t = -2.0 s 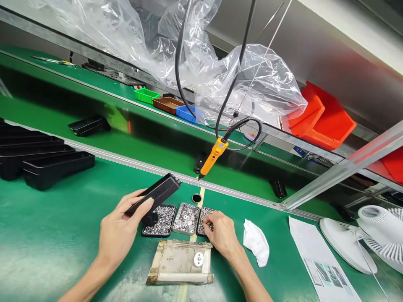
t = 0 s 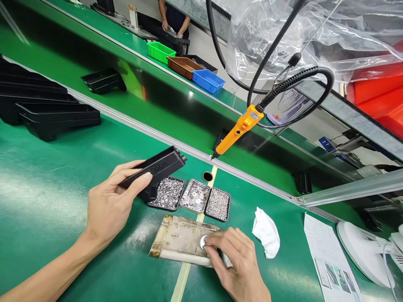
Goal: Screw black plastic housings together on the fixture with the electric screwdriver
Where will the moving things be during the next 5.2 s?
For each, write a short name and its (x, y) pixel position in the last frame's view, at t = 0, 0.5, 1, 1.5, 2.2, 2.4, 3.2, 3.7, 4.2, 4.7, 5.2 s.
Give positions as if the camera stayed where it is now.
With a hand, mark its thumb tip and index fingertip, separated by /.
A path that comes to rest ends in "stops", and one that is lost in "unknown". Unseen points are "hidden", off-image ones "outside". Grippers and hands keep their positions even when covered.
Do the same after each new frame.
black plastic housing: (154, 169) (153, 169) (157, 171) (206, 207) (218, 229) (216, 229) (202, 243) (199, 247) (199, 250) (199, 242) (195, 240)
left hand: (149, 175)/(149, 174) (150, 175)/(149, 174) (150, 177)/(150, 178) (200, 221)/(198, 196) (216, 245)/(222, 204) (210, 244)/(220, 210) (191, 253)/(201, 220) (194, 261)/(206, 221) (194, 259)/(210, 225) (191, 264)/(206, 226) (202, 195)/(200, 199)
right hand: (210, 244)/(206, 243) (212, 243)/(206, 244) (214, 243)/(209, 242) (240, 271)/(236, 253) (274, 262)/(236, 232) (246, 267)/(239, 223) (222, 259)/(229, 228) (225, 273)/(225, 230) (228, 266)/(223, 233) (212, 272)/(222, 234) (208, 268)/(220, 232)

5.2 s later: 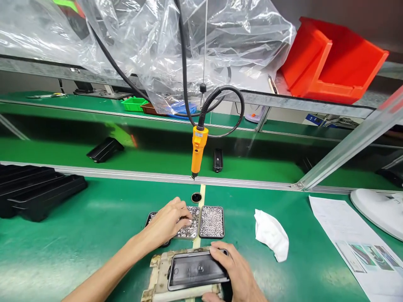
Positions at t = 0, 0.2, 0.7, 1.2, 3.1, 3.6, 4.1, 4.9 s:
black plastic housing: (199, 270) (199, 271) (199, 270) (203, 268) hidden (181, 260) stops
orange electric screwdriver: (198, 150) (198, 150) (198, 150) (198, 150) (198, 150) (198, 150) (209, 164) (203, 197)
small metal washer: hidden hidden (184, 238) hidden (200, 266) stops
left hand: (191, 218)/(191, 223) (191, 217)/(189, 223) (187, 230)/(181, 245) (186, 265)/(194, 279) (159, 224)/(161, 232) (158, 220)/(162, 229) (160, 218)/(166, 218) (179, 239)/(175, 246)

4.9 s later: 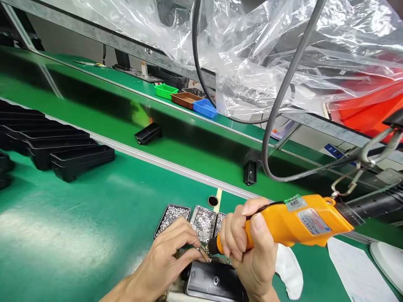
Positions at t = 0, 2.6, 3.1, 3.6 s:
orange electric screwdriver: (283, 225) (236, 174) (243, 173) (263, 179)
right hand: (256, 211)/(250, 216) (223, 167)/(225, 173) (228, 166)/(230, 171) (244, 170)/(246, 175)

